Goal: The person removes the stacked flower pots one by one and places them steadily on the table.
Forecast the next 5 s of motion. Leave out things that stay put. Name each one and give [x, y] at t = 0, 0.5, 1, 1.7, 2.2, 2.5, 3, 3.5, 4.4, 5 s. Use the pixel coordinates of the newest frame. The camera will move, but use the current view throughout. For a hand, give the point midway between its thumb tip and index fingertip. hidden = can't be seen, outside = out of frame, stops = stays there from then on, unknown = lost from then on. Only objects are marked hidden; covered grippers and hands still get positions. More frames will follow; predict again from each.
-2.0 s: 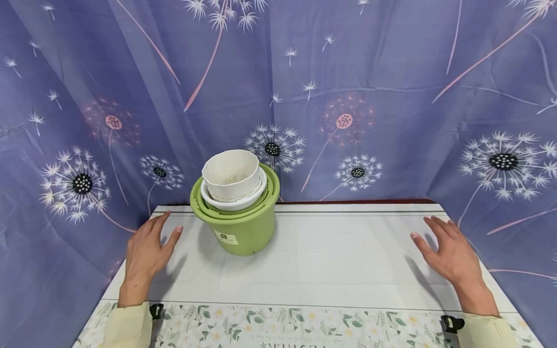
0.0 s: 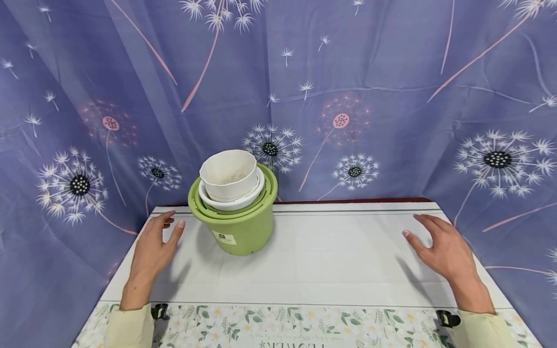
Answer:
left hand: [180, 217] [185, 215] [189, 212] [195, 208] stops
right hand: [414, 224] [413, 222] [410, 222] [402, 220] unknown

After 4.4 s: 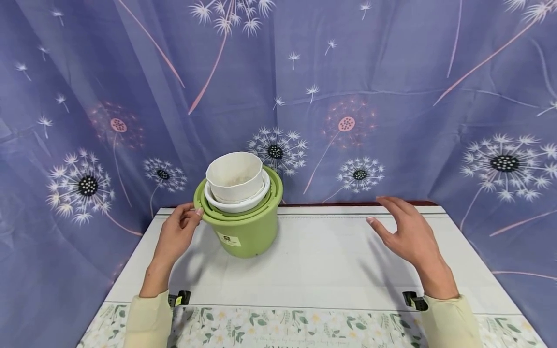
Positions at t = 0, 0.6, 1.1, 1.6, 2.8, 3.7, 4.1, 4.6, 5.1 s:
right hand: [375, 210] [371, 208] [364, 205] [360, 204] [341, 201] [328, 200] [320, 201] [310, 199] [304, 198]

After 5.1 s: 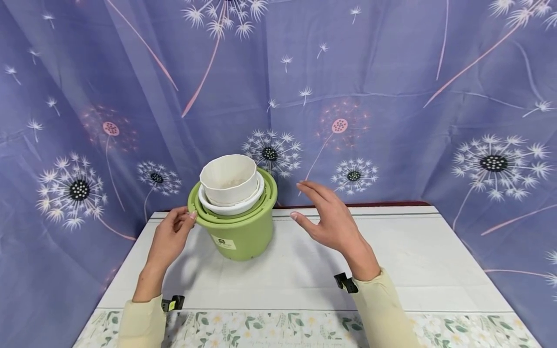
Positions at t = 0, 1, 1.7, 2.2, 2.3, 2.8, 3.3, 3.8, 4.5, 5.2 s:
right hand: [298, 199] [280, 196] [267, 191] [260, 187] [258, 186] [250, 183] [242, 183] [238, 188] stops

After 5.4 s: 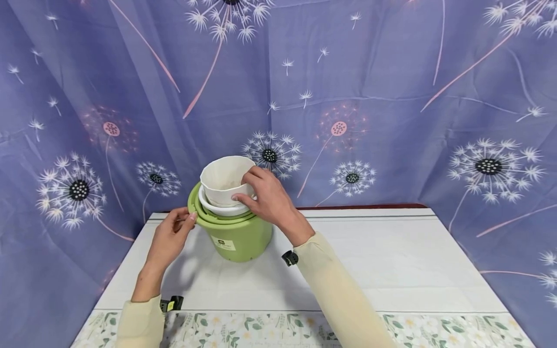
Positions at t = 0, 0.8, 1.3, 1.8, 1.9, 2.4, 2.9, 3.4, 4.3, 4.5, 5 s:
white faceted flower pot: [229, 182] [230, 181] [229, 178] [229, 170] [230, 168] [234, 163] [240, 160] [247, 156] [265, 155] [269, 155] [278, 157]
right hand: [241, 192] [240, 191] [240, 188] [242, 181] [242, 180] [247, 175] [254, 170] [261, 169] [278, 169] [282, 169] [291, 170]

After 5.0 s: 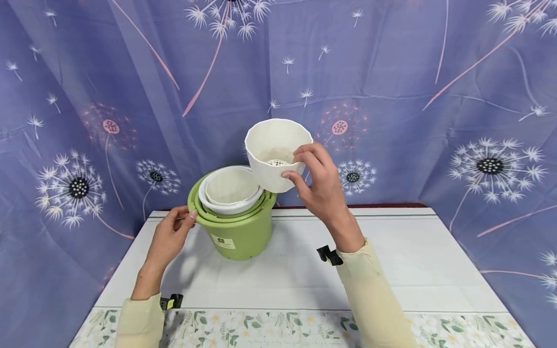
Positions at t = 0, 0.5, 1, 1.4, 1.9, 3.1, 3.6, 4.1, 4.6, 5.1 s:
white faceted flower pot: [278, 156] [287, 157] [294, 160] [300, 165] [302, 170] [308, 181] [308, 184] [307, 187] [306, 190] [305, 192]
right hand: [291, 169] [298, 172] [305, 175] [311, 180] [314, 185] [318, 195] [318, 198] [317, 200] stops

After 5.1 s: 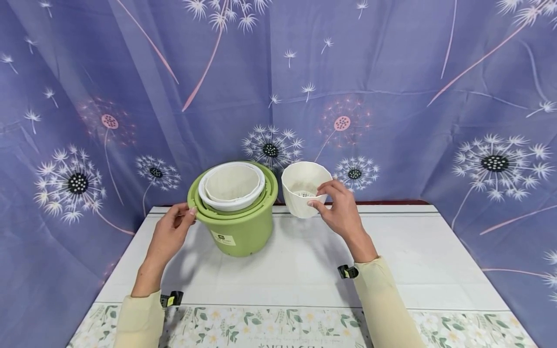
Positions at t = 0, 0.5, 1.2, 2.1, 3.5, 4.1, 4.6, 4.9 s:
white faceted flower pot: [306, 189] [306, 192] [305, 195] [305, 199] stops
right hand: [316, 200] [315, 201] [315, 204] [315, 208] stops

